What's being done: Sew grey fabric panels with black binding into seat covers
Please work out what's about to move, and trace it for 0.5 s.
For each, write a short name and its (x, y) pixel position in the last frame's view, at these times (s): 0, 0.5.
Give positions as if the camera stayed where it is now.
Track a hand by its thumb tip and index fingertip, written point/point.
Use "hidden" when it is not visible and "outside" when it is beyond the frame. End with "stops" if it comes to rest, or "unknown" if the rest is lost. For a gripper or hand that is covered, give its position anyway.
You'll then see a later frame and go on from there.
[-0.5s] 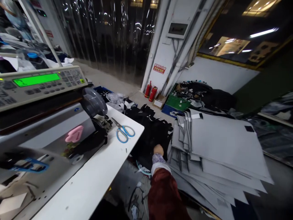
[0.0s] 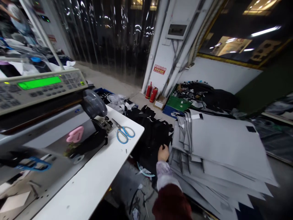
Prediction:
right hand: (162, 140)/(163, 140) outside

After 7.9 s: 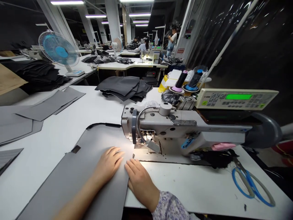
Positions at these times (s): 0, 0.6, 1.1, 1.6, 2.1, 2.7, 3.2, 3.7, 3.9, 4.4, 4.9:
grey and black rounded seat cover panel: (85, 171) (90, 163) (89, 162) (89, 161) (87, 163) (91, 162) (92, 158) (93, 162) stops
black binding strip: (103, 125) (104, 120) stops
left hand: (120, 157)/(124, 153) (124, 147)/(127, 144) (129, 156)/(130, 148) (121, 157)/(131, 150) (126, 154)/(130, 148) (126, 154)/(134, 147) (125, 155)/(134, 147) (131, 159)/(133, 153) (133, 159)/(136, 155) (136, 163)/(138, 157) (128, 145)/(127, 149)
right hand: (130, 177)/(123, 165) (136, 164)/(127, 154) (135, 159)/(128, 153) (121, 210)/(121, 179) (125, 173)/(122, 172) (130, 160)/(127, 156) (130, 156)/(127, 152) (155, 144)/(152, 140) (155, 145)/(151, 145) (138, 161)/(133, 161) (135, 167)/(127, 163)

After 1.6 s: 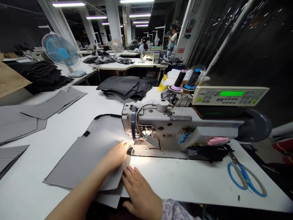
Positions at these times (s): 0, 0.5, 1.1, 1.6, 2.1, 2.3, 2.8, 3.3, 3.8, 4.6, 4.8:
left hand: (122, 152)/(131, 146) (126, 150)/(130, 144) (126, 150)/(134, 143) (125, 150)/(134, 143) (131, 154)/(133, 149) (133, 154)/(136, 151) (135, 157)/(137, 152) (128, 141)/(128, 145) (129, 138)/(130, 138) (129, 146)/(133, 144) (130, 145)/(134, 143)
right hand: (122, 200)/(121, 172) (126, 167)/(122, 167) (130, 155)/(127, 152) (130, 152)/(127, 148) (154, 140)/(151, 137) (154, 142)/(150, 142) (138, 156)/(133, 155) (134, 161)/(127, 158) (133, 161)/(130, 157) (131, 164)/(128, 161) (131, 164)/(128, 158)

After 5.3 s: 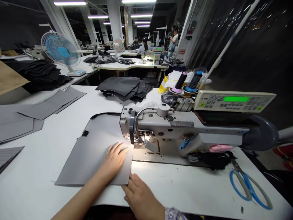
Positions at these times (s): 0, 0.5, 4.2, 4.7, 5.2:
grey and black rounded seat cover panel: (97, 152) (103, 138) (89, 173) (74, 165) (62, 173)
black binding strip: (104, 114) (109, 108) hidden hidden hidden
blue-handled scissors: (244, 181) (244, 181) hidden hidden (144, 181)
left hand: (122, 155)/(128, 148) (111, 152)/(114, 146) (47, 163)/(61, 168) (43, 188)/(47, 193) (39, 197)/(47, 198)
right hand: (123, 199)/(120, 184) (123, 185)/(121, 171) unknown

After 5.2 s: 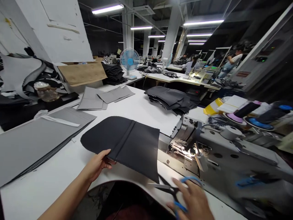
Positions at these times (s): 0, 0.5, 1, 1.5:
blue-handled scissors: (176, 191) (154, 178) (155, 178) (153, 175)
left hand: (112, 151)/(114, 155) (113, 152)/(116, 155) (113, 152)/(117, 154) (118, 155)/(120, 158)
right hand: (167, 197)/(169, 179) (157, 181)/(151, 170) (157, 179)/(152, 171) (155, 178)/(148, 169)

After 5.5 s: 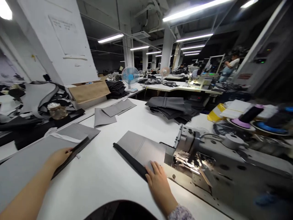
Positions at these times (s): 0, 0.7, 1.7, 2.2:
grey fabric panel with black edge: (140, 153) (135, 139) hidden hidden
large plain grey fabric panel: hidden (134, 175) (137, 174) (145, 174)
right hand: (148, 173)/(145, 165) (165, 192)/(161, 188) (161, 188)/(156, 176) (176, 192)/(166, 179)

